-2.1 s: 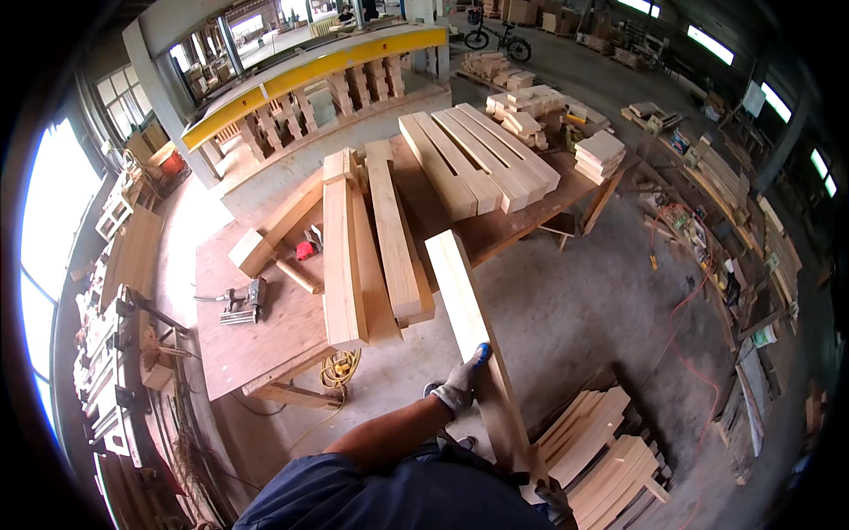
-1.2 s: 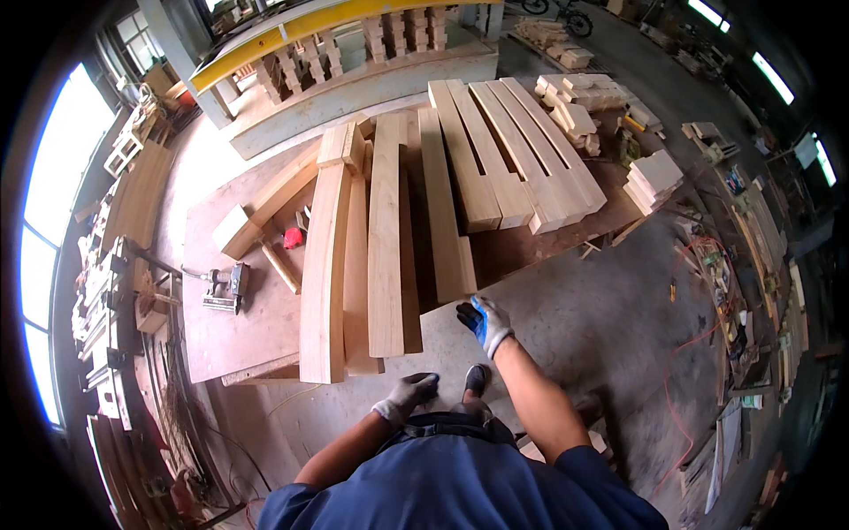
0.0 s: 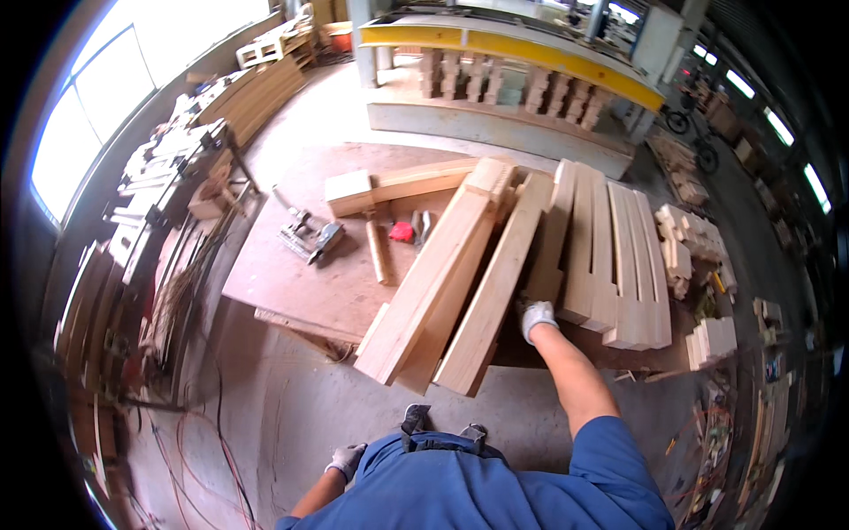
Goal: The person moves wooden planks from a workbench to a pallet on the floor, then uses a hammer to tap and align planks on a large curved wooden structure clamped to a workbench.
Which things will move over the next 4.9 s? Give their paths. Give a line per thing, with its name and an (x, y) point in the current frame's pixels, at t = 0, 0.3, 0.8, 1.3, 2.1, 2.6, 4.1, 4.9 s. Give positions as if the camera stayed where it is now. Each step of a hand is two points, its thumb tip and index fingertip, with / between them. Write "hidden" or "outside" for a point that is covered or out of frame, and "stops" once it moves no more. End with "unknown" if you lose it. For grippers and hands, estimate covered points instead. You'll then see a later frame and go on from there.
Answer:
long notched wooden plank: (552, 235) (545, 244) (540, 250) (544, 256) hidden hidden hidden hidden
left hand: (365, 446)/(361, 449) (366, 453)/(367, 456) (387, 479)/(386, 485) (381, 488)/(383, 494) (294, 485)/(299, 490) (288, 461)/(291, 464) (219, 353)/(223, 358) (216, 385)/(218, 391)
right hand: (523, 305)/(523, 297) (533, 323)/(528, 305) (512, 330)/(513, 304) (494, 391)/(491, 376) (349, 394)/(352, 393) (260, 319)/(263, 308) (251, 324)/(267, 305) (375, 284)/(398, 275)

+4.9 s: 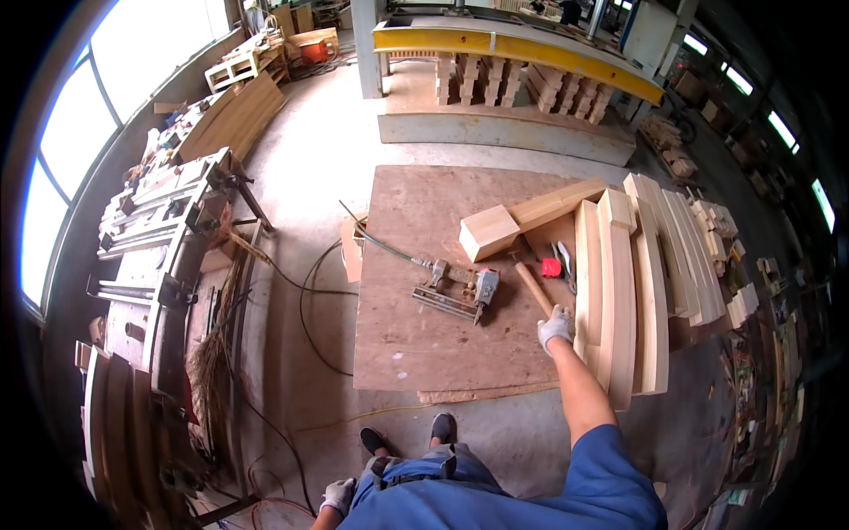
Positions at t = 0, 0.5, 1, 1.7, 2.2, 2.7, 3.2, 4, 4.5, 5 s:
hammer with wooden handle: (533, 285) (529, 291) (363, 429) (265, 528) outside outside outside hidden outside hidden
left hand: (353, 479)/(354, 483) (372, 506)/(369, 506) (333, 500)/(333, 494) outside outside outside outside outside outside unknown
right hand: (540, 322)/(557, 308) (534, 319)/(536, 318) (365, 436)/(373, 426) (292, 521)/(291, 512) outside outside outside unknown

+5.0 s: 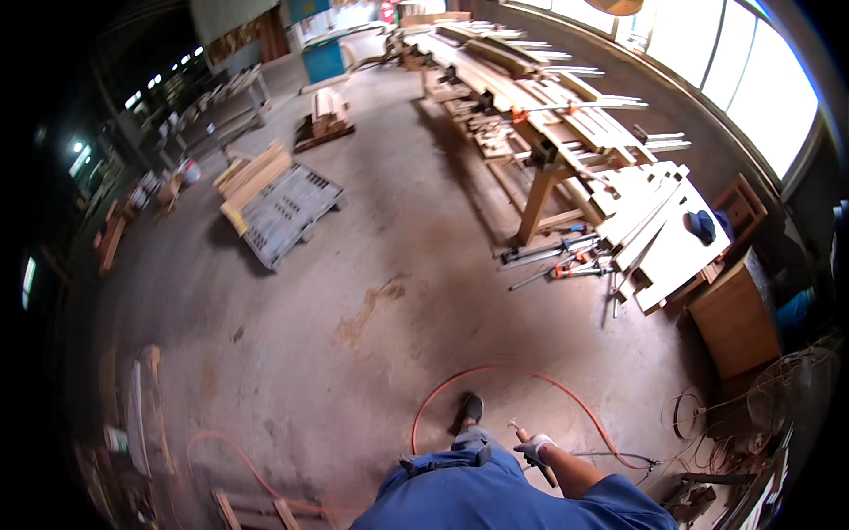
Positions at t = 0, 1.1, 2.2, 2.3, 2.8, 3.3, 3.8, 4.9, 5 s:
hammer with wooden handle: (531, 449) (478, 244) (451, 91) (453, 81) (479, 76) (502, 86) (499, 79) (522, 100) (521, 99)
left hand: (376, 462)/(379, 462) (337, 238)/(335, 241) (384, 158)/(383, 161) (389, 141)/(389, 142) (431, 91)/(432, 92) (474, 79)/(478, 72) (485, 87)/(489, 80) stops
right hand: (512, 447)/(522, 453) (463, 243)/(475, 252) (443, 90)/(450, 95) (446, 80)/(452, 85) (475, 74)/(477, 81) (495, 84)/(501, 91) (496, 77)/(502, 83) (518, 99)/(523, 103) (517, 99)/(522, 102)

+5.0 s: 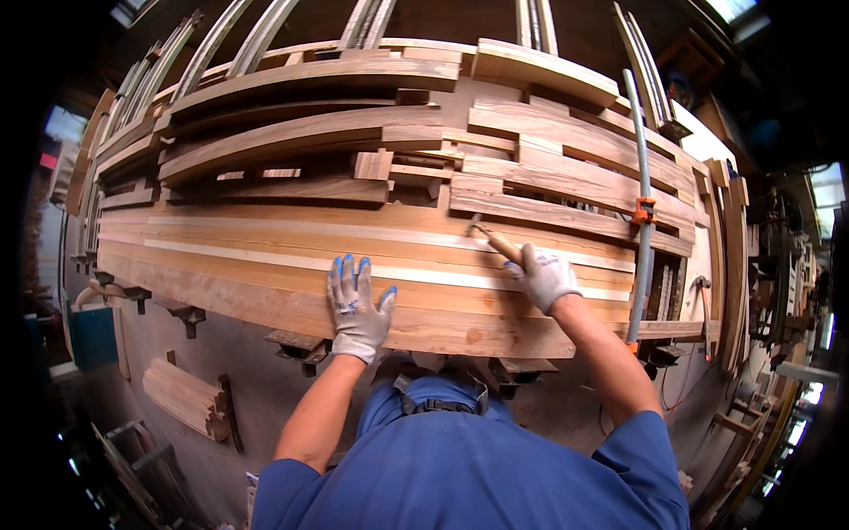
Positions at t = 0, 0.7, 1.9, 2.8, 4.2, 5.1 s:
hammer with wooden handle: (508, 250) (580, 268) (263, 216) (304, 211) (230, 237) (153, 212)
left hand: (390, 293)/(365, 260) (385, 295)/(362, 260) (330, 332)/(318, 311) (322, 333)/(314, 323) (211, 348)/(206, 333) (180, 298)/(175, 289)
right hand: (511, 266)/(528, 262) (580, 282)/(596, 279) (264, 231)/(286, 219) (308, 228)/(326, 210) (228, 255)/(249, 251) (152, 221)/(165, 210)

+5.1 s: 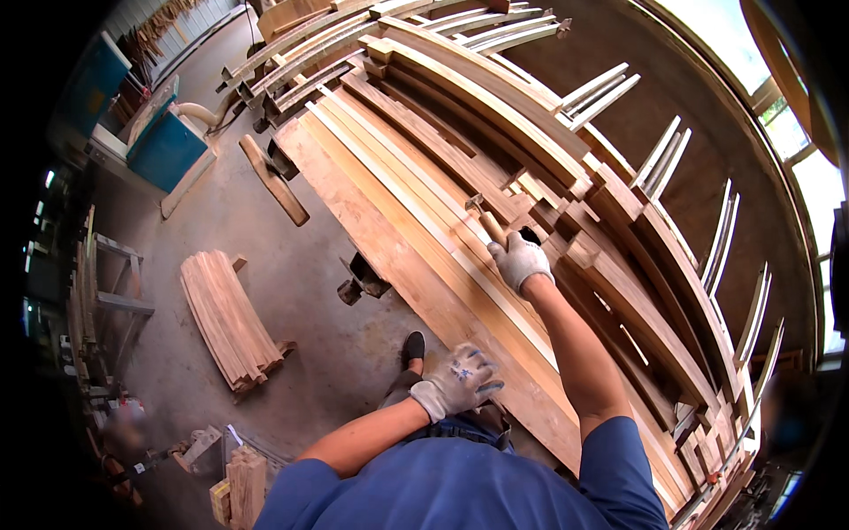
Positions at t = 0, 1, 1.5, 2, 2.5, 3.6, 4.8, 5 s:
hammer with wooden handle: (495, 232) (551, 299) (597, 356) (601, 313) (430, 174) (356, 101) (460, 199) (499, 240)
left hand: (496, 387)/(495, 373) (491, 386)/(494, 375) (490, 383)/(490, 373) (487, 397)/(483, 385) (366, 223)/(364, 205) (351, 189)/(348, 171) stops
right hand: (492, 245)/(510, 248) (550, 316)/(567, 315) (593, 372)/(607, 371) (596, 333)/(607, 342) (423, 185)/(446, 194) (351, 108)/(369, 109) (457, 213)/(477, 215) (495, 255)/(516, 257)

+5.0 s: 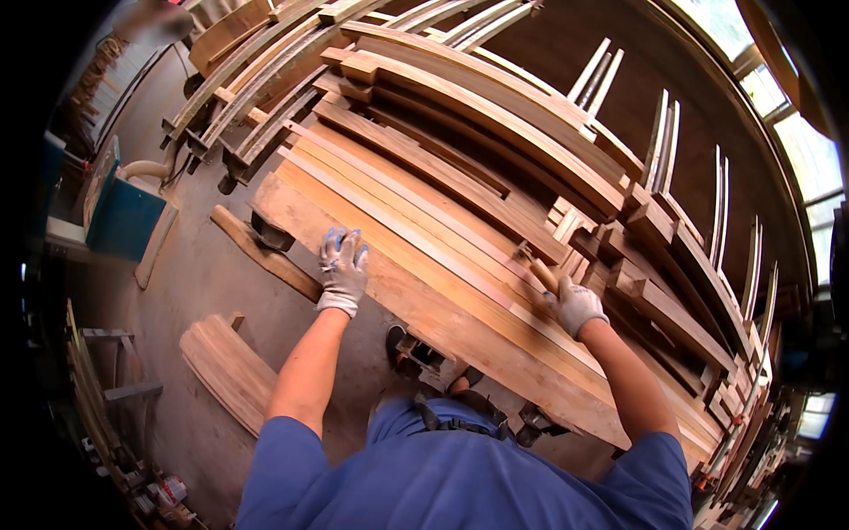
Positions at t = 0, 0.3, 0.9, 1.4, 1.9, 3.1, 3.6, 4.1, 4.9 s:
hammer with wooden handle: (545, 277) (581, 303) (569, 254) (569, 259) (461, 216) (325, 154) (386, 195) (461, 254) (562, 335)
right hand: (546, 295)/(564, 291) (583, 318)/(597, 318) (558, 265)/(571, 271) (557, 272)/(565, 278) (453, 231)/(469, 241) (326, 165)/(347, 164) (390, 211)/(412, 207) (464, 271)/(485, 267) (565, 356)/(579, 350)

